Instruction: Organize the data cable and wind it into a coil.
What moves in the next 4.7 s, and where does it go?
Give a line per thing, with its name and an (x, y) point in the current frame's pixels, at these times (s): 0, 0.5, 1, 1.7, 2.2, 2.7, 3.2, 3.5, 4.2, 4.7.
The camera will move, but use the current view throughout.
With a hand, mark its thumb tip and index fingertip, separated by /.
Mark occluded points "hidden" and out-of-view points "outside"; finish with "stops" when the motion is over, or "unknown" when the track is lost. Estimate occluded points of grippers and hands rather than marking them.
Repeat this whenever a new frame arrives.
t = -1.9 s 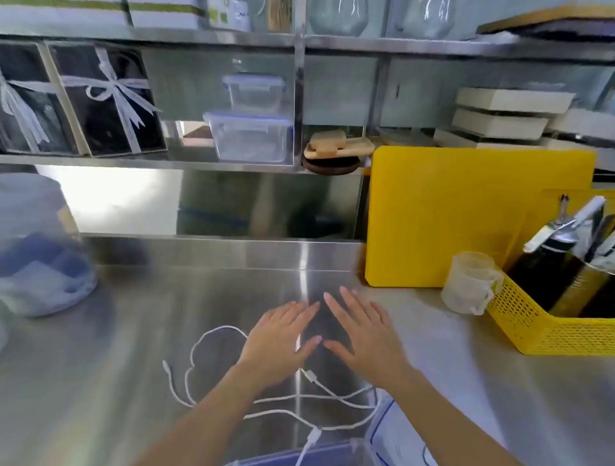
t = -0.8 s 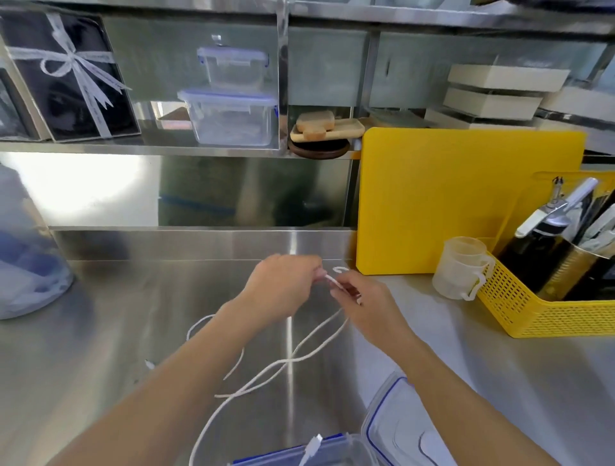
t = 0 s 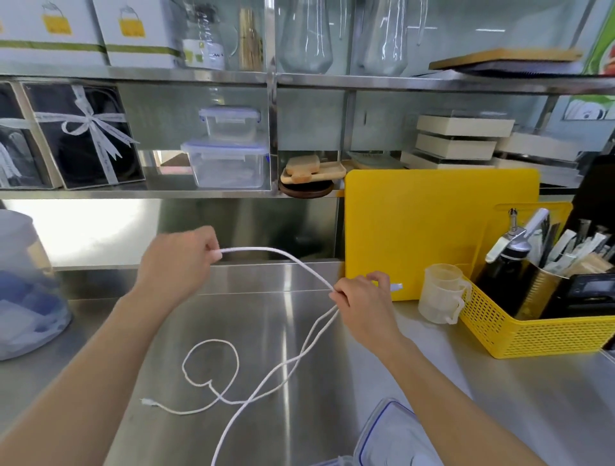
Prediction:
thick white USB cable: (322, 327) (301, 337) (312, 312) (359, 330) (369, 303) (390, 268) (336, 346) (351, 319) (255, 361) (269, 320)
left hand: (214, 249)/(212, 251) (288, 286)/(283, 306) (263, 267)/(264, 288) (273, 255)/(276, 273) (279, 239)/(288, 258) (282, 308)/(273, 331) (273, 261)/(279, 289) (265, 283)/(258, 307) (228, 275)/(251, 270) (260, 306)/(279, 335)
right hand: (333, 284)/(335, 291) (321, 321)/(329, 311) (341, 325)/(336, 322) (328, 355)/(333, 348) (362, 305)/(355, 315) (388, 266)/(388, 274) (309, 264)/(304, 263) (319, 250)/(322, 223) (277, 339)/(277, 339) (284, 268)/(287, 277)

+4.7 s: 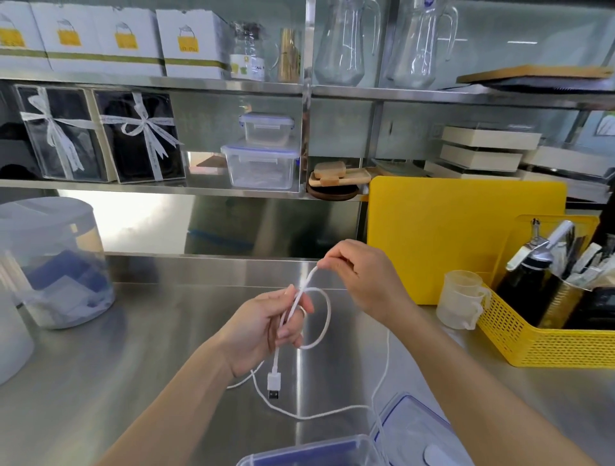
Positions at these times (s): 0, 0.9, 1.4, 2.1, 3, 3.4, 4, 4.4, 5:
thick white USB cable: (312, 289) (271, 279) (293, 305) (263, 292) (292, 330) (275, 318) (285, 328) (296, 324) (268, 308)
left hand: (297, 285)/(313, 310) (246, 250)/(258, 269) (296, 287)/(306, 318) (239, 252)/(249, 276) (280, 281)/(281, 302) (256, 282)/(264, 296) (268, 299)/(278, 314) (281, 292)/(292, 310) (246, 278)/(255, 287)
right hand: (319, 254)/(320, 263) (311, 346)/(296, 340) (298, 293)/(301, 298) (286, 347)/(291, 343) (290, 289)/(283, 309) (306, 343)/(312, 356) (280, 318)/(291, 314) (272, 326)/(274, 313) (328, 319)/(326, 333)

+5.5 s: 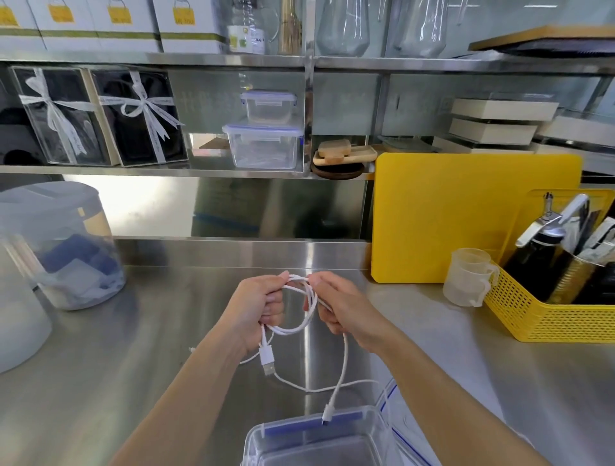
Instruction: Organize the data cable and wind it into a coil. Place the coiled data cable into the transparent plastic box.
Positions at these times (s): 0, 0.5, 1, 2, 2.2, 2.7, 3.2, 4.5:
thick white USB cable: (300, 306) (307, 308) (308, 312) (312, 333) (306, 334) (311, 343) (312, 355) (303, 418)
left hand: (289, 276)/(290, 287) (281, 305)/(286, 323) (306, 314)/(281, 305) (298, 315)/(301, 319) (281, 318)/(291, 319) (288, 319)/(293, 330) (304, 325)/(305, 331) (295, 397)/(296, 383)
right hand: (306, 279)/(298, 295) (321, 279)/(319, 286) (320, 279)/(316, 294) (327, 327)/(317, 320) (332, 331)/(303, 309) (314, 327)/(316, 320) (316, 345)/(306, 327) (305, 384)/(313, 382)

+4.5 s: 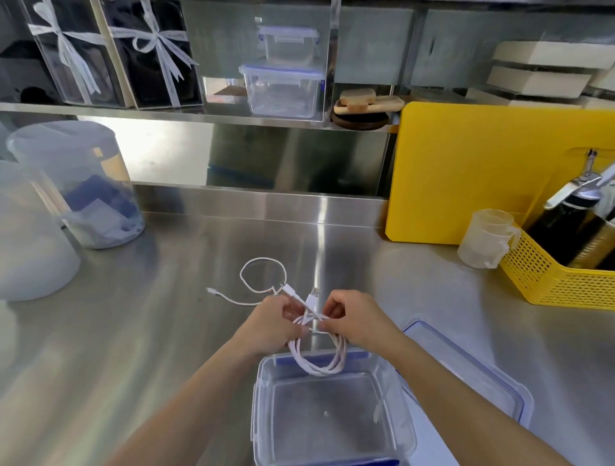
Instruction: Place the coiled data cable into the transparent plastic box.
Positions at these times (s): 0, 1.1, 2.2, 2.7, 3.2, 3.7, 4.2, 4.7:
thick white USB cable: (316, 341) (312, 416) (308, 395) stops
thin white data cable: (263, 290) (263, 290) (305, 318) (302, 314) (342, 289) (341, 221) (305, 264) (327, 265)
left hand: (306, 332)/(307, 320) (291, 421)/(297, 386) (399, 356)/(384, 350) (374, 331)/(372, 336) (332, 223)/(333, 250) (174, 141)/(197, 154) (283, 233)/(294, 249) (300, 236)/(305, 248)
right hand: (316, 322)/(324, 320) (309, 379)/(309, 378) (412, 367)/(396, 363) (384, 328)/(384, 325) (353, 255)/(358, 264) (357, 240)/(363, 247) (316, 255)/(320, 261) (320, 231)/(305, 224)

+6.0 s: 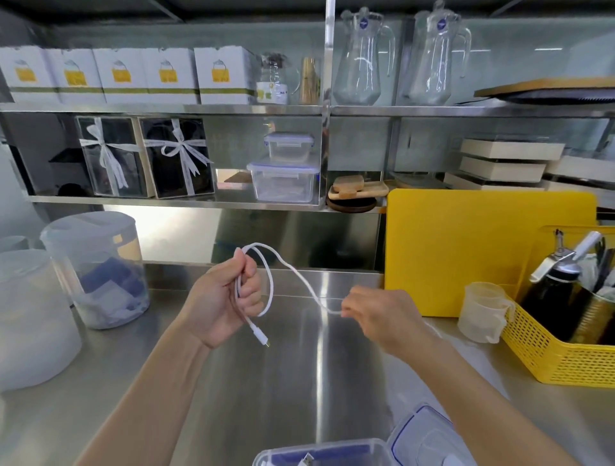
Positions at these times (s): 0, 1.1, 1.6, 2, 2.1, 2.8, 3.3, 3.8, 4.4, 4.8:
thin white data cable: (272, 279) (294, 290) (259, 300) (276, 377) (307, 336) (289, 340) (300, 344) (310, 342) (308, 346) (314, 350)
left hand: (244, 250)/(250, 278) (265, 269)/(267, 296) (233, 267)/(241, 292) (303, 300)/(304, 339) (307, 315)/(300, 344) (281, 299)/(267, 317) (293, 301)/(278, 316) (302, 304)/(290, 320) (295, 302)/(279, 317) (309, 309)/(295, 322)
right hand: (345, 310)/(354, 319) (355, 270)/(354, 264) (338, 350)/(332, 343) (293, 336)/(298, 339) (293, 333)/(304, 326) (331, 332)/(329, 341) (329, 333)/(329, 336) (325, 326)/(330, 323) (318, 348)/(324, 361) (332, 337)/(321, 336)

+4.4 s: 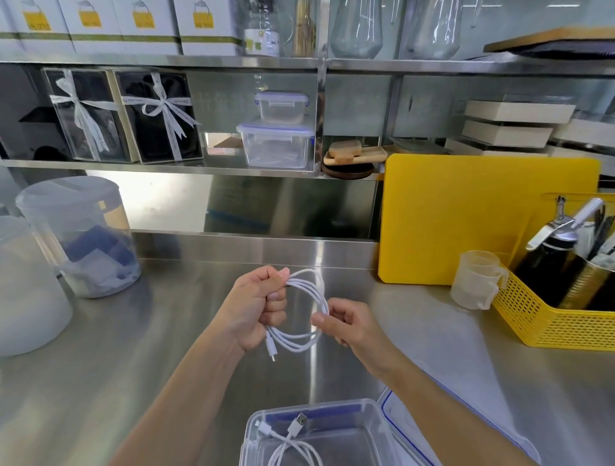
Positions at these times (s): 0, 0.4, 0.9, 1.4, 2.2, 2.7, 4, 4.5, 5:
thin white data cable: (301, 313) (307, 317) (328, 328) (330, 336) (307, 329) (321, 346) (331, 375) (344, 441) outside
left hand: (287, 269)/(271, 284) (302, 276)/(287, 289) (299, 308)/(300, 329) (328, 324)/(314, 326) (288, 320)/(298, 324) (301, 338)/(313, 346) (322, 360)/(328, 368) (328, 402)/(323, 392) (328, 432)/(334, 425)
right hand: (311, 315)/(317, 328) (325, 304)/(315, 303) (335, 291)/(323, 299) (334, 294)/(322, 304) (325, 343)/(313, 346) (334, 331)/(331, 301) (337, 350)/(338, 342) (347, 396)/(359, 409) outside

